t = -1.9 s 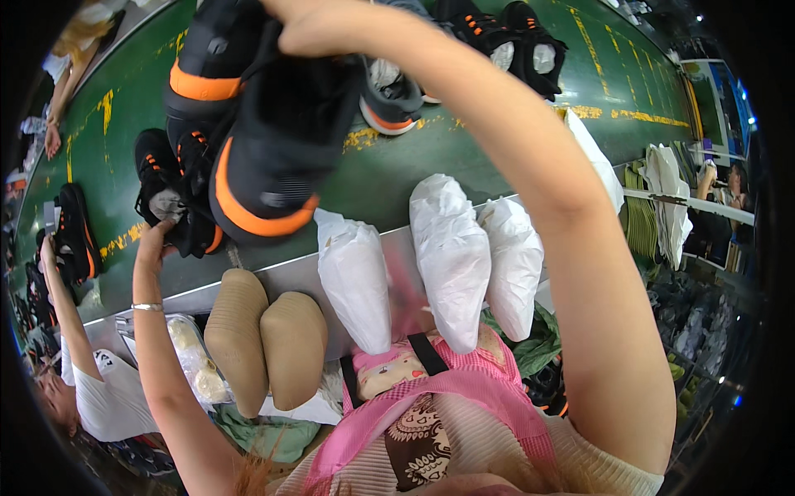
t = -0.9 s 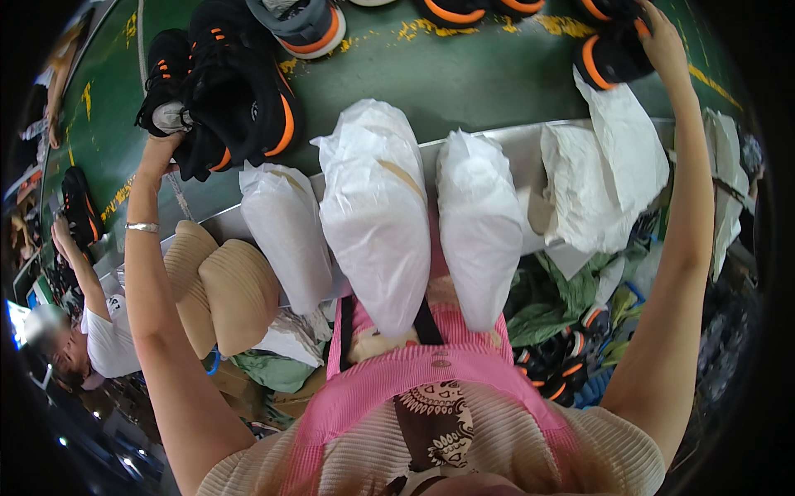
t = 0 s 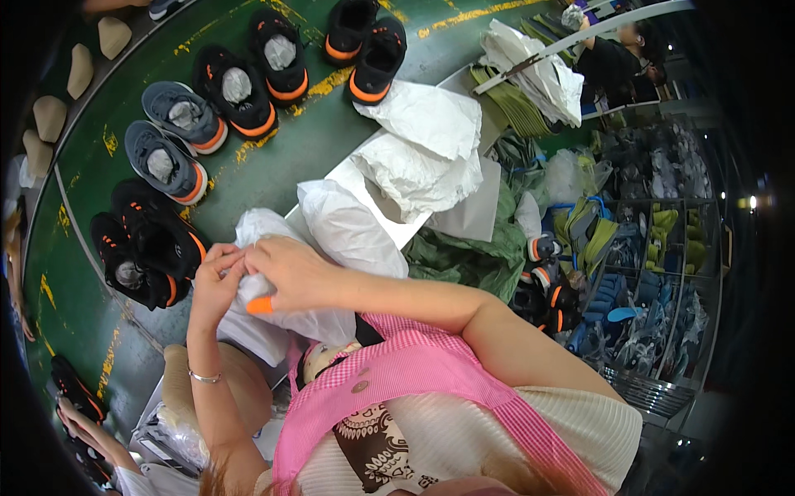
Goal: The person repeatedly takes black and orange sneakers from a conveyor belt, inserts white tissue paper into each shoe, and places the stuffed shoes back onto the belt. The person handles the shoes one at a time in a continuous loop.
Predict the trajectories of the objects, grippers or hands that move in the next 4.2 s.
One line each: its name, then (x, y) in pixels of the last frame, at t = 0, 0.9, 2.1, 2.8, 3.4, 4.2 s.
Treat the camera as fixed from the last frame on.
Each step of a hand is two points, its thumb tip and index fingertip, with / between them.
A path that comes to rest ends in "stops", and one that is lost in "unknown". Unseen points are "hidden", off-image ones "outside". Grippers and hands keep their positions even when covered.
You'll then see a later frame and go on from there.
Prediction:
white shoe-shaped paper insert: (292, 291) (385, 251) (373, 220) (379, 222) (439, 221) hidden
white tissue paper sheet: (426, 117) (425, 119) (568, 102) (481, 146) (543, 139) (435, 163)
left hand: (243, 261)/(248, 254) (390, 179)/(383, 184) (404, 148)/(383, 158) (399, 157)/(396, 176) (463, 160)/(458, 171) (373, 150)/(375, 148)
right hand: (256, 299)/(251, 262) (418, 153)/(417, 130) (613, 39)/(607, 36) (493, 142)/(506, 127) (568, 113)/(567, 113) (443, 184)/(410, 153)

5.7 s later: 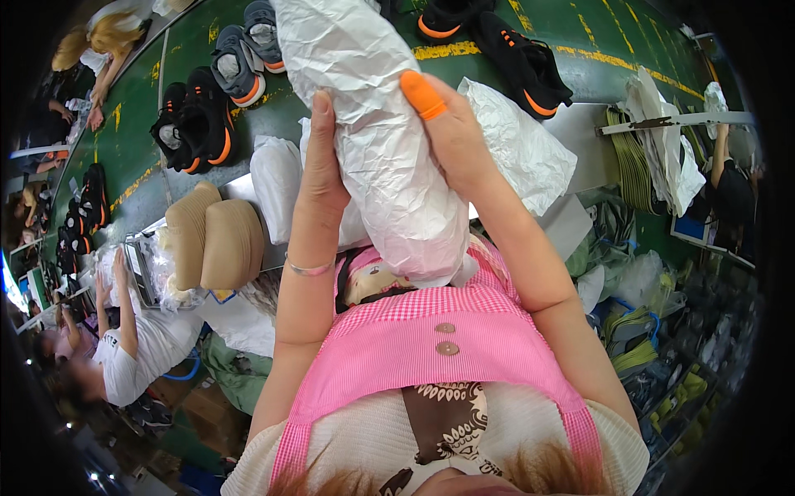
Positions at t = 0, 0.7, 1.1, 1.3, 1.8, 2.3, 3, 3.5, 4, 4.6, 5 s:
black and orange sneaker: (209, 118) (209, 118) (209, 118) (209, 118) (209, 118) (209, 118) (209, 118) (228, 122) (226, 128) (227, 134) (207, 124)
white tissue paper sheet: (379, 136) (264, 84) (283, 113) (292, 112) (364, 134) (316, 105) (219, 151) (214, 105) (203, 122) (206, 123) (199, 131)
left hand: (316, 86)/(347, 72) (192, 96)/(227, 64) (292, 151)/(293, 111) (276, 153)/(281, 127) (329, 156)/(357, 127) (298, 131)/(333, 116) (184, 135)/(181, 126) (193, 107)/(194, 98) (198, 108)/(198, 103) (193, 118)/(195, 102) (199, 132)/(172, 110)
right hand: (407, 76)/(381, 89) (387, 143)/(383, 94) (395, 159)/(379, 125) (475, 154)/(406, 134) (430, 130)/(391, 135) (348, 194)/(377, 111) (214, 168)/(221, 126) (203, 100)/(229, 80) (203, 131)/(203, 110) (216, 113)/(212, 102) (217, 120)/(204, 91)

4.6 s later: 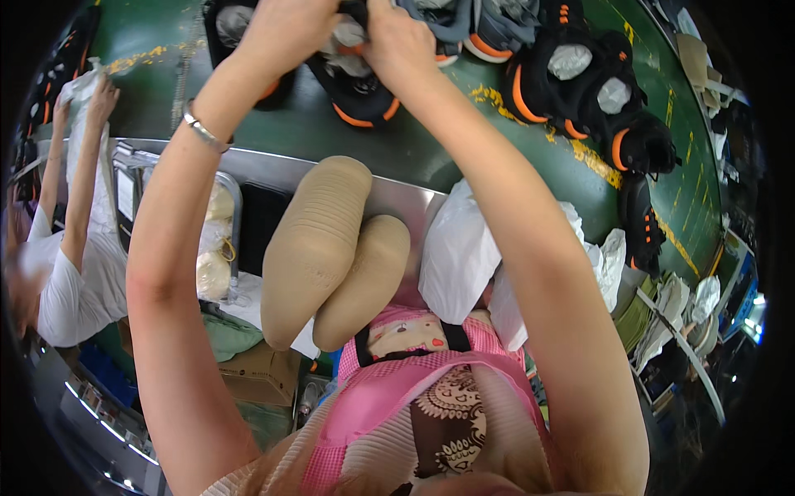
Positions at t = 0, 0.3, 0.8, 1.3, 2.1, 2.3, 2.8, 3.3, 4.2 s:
black and orange sneaker: (642, 144) (642, 144) (642, 144) (627, 149) (642, 186) (636, 191) (610, 169) (620, 199) (637, 192)
black and orange sneaker: (641, 223) (641, 223) (641, 223) (641, 223) (651, 218) (658, 235) stops
black and orange sneaker: (352, 68) (337, 34) (328, 2) (322, 32) stops
white tissue paper sheet: (348, 43) (330, 48) (299, 14) (307, 9) stops
white shoe-shaped paper insert: (457, 254) (457, 254) (457, 254) (457, 254) (457, 254) (457, 254) (457, 254) (457, 254) (476, 285)
left hand: (334, 21)/outside (335, 55)/outside (285, 17)/outside (586, 107)/(594, 97) (624, 231)/(628, 212) (643, 182)/(658, 168) (634, 141)/(627, 138) (636, 145)/(626, 134) (443, 203)/(449, 197)
right hand: (370, 38)/(378, 17) (368, 50)/outside (408, 45)/(406, 22) (619, 183)/(632, 170) (643, 219)/(649, 211) (652, 195)/(668, 190) (645, 153)/(639, 149) (654, 176)/(656, 169) (478, 258)/(490, 240)

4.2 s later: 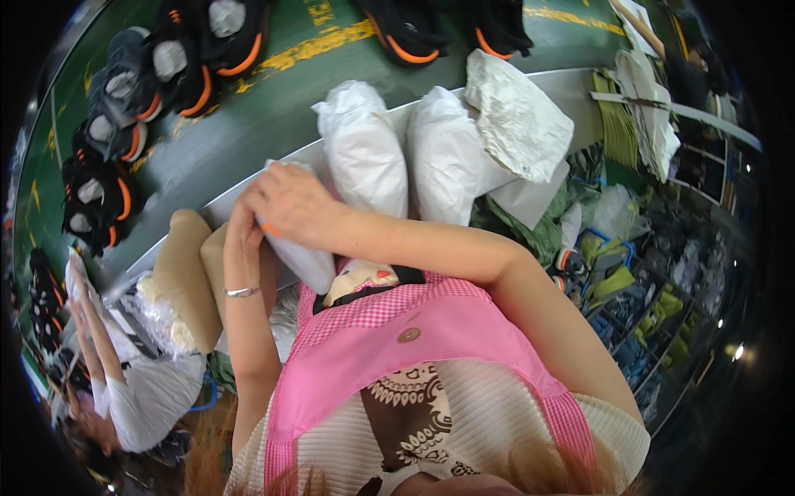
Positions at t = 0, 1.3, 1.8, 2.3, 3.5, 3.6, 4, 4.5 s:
white shoe-shaped paper insert: (298, 236) (561, 119) (543, 131) (580, 91) hidden hidden hidden hidden
white tissue paper sheet: (519, 118) (592, 128) (590, 149) (577, 138) (546, 228) (549, 230) (595, 176) (644, 199)
left hand: (259, 189)/(266, 179) (518, 37)/(518, 37) (549, 82)/(534, 87) (555, 42)/(540, 41) (439, 138)/(448, 141) (454, 119)/(461, 121) (505, 74)/(504, 75) (579, 39)/(570, 33)
right hand: (264, 217)/(257, 198) (642, 120)/(631, 111) (627, 155)/(627, 148) (528, 125)/(529, 119) (613, 257)/(628, 215) (603, 231)/(617, 194) (650, 153)/(655, 135) (637, 145)/(638, 161)

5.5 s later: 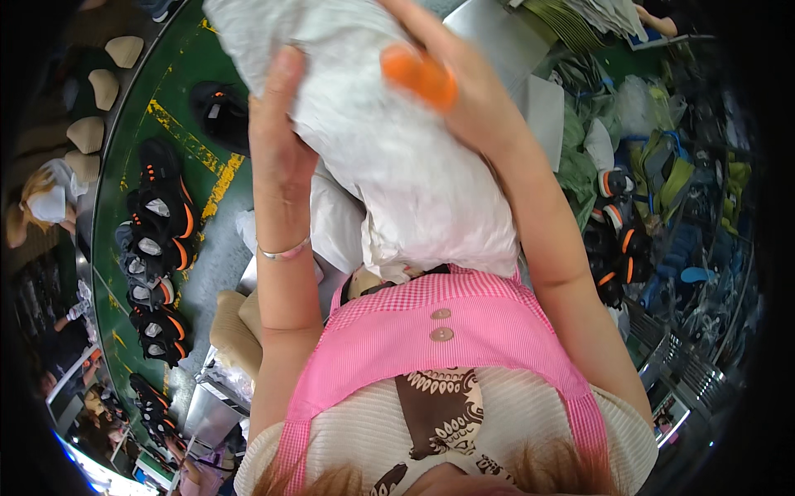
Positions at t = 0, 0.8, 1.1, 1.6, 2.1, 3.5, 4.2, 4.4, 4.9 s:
black and orange sneaker: (224, 114) (224, 114) (224, 114) (224, 114) (224, 114) (223, 121) (211, 123) (207, 126) (195, 134)
white tissue paper sheet: (385, 130) (238, 65) (274, 83) (310, 60) (254, 71) (229, 140) (203, 143) (209, 138) (225, 153)
left hand: (280, 56)/(300, 33) (226, 105)/(212, 68) (246, 135)/(213, 105) (228, 69)/(257, 38) (224, 93)/(253, 62) (220, 135)/(212, 124) (218, 132)/(208, 123) (211, 141)/(195, 143) (213, 158)/(227, 147)
right hand: (362, 92)/(379, 6) (375, 72)/(382, 67) (444, 84)/(391, 60) (471, 49)/(383, 37) (391, 67)/(369, 59) (262, 111)/(269, 73) (239, 118)/(225, 85) (242, 89)/(253, 59) (255, 158)/(250, 110)

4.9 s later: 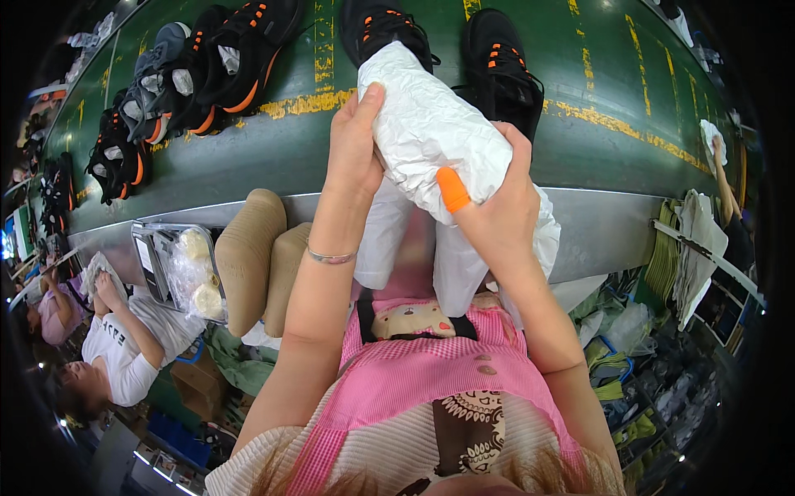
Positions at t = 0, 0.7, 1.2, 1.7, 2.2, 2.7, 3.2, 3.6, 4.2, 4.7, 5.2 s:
black and orange sneaker: (388, 35) (384, 42) (389, 64) (394, 82) (384, 67) (378, 73) (379, 52) (377, 59) (406, 92) (402, 71) (402, 71)
white tissue paper sheet: (432, 130) (423, 84) (396, 63) (392, 56) (382, 60) (378, 60) (382, 64) (381, 66) (391, 62) (402, 58) (402, 58)
white shoe-shaped paper insert: (457, 267) (457, 267) (457, 267) (457, 267) (457, 267) (457, 267) (457, 267) (457, 267) (457, 267) (513, 259) (533, 267)
left hand: (381, 85)/(397, 86) (386, 65)/(357, 71) (375, 41)/(374, 28) (370, 44)/(372, 28) (383, 82)/(343, 36) (371, 72)/(339, 42) (375, 43)/(379, 62) (366, 52)/(369, 63) (386, 32)/(391, 33) (473, 168)/(478, 171) (478, 170)/(468, 150)
right hand: (446, 168)/(498, 123) (437, 94)/(483, 64) (398, 87)/(427, 44) (384, 72)/(403, 54) (397, 74)/(400, 18) (393, 64)/(397, 25) (401, 90)/(416, 83) (405, 92)/(413, 87) (417, 75)/(424, 71) (481, 224)/(488, 200) (491, 228)/(491, 198)

